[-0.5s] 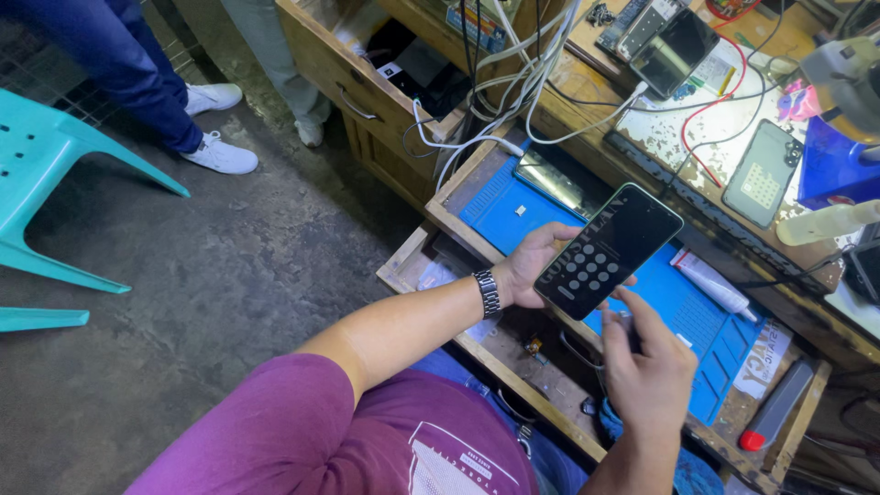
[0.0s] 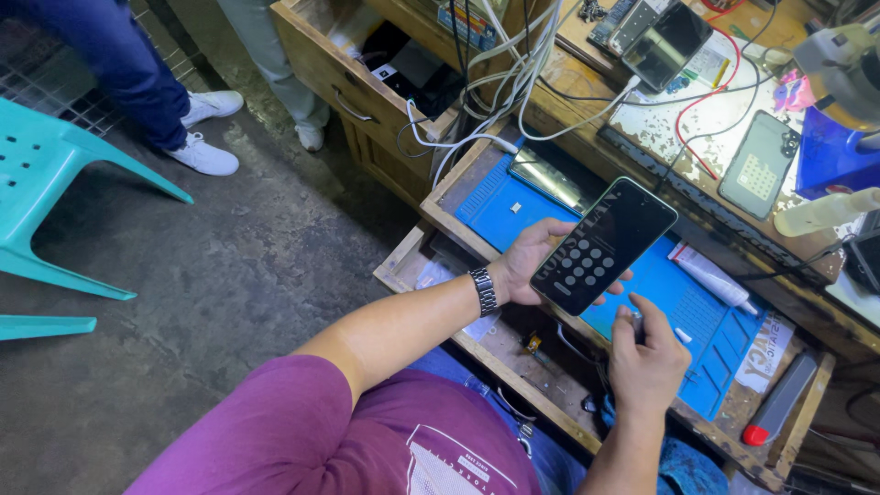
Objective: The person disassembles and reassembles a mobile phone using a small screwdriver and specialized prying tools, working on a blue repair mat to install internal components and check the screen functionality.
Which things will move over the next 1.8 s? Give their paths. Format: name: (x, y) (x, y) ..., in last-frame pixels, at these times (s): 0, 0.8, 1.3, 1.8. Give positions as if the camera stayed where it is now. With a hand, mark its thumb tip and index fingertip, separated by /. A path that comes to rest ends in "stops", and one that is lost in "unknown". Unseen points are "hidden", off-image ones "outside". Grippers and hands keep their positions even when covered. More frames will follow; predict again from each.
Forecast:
right hand: (623, 311)/(635, 297) (601, 308)/(633, 273) (597, 314)/(632, 277) (596, 314)/(630, 279)

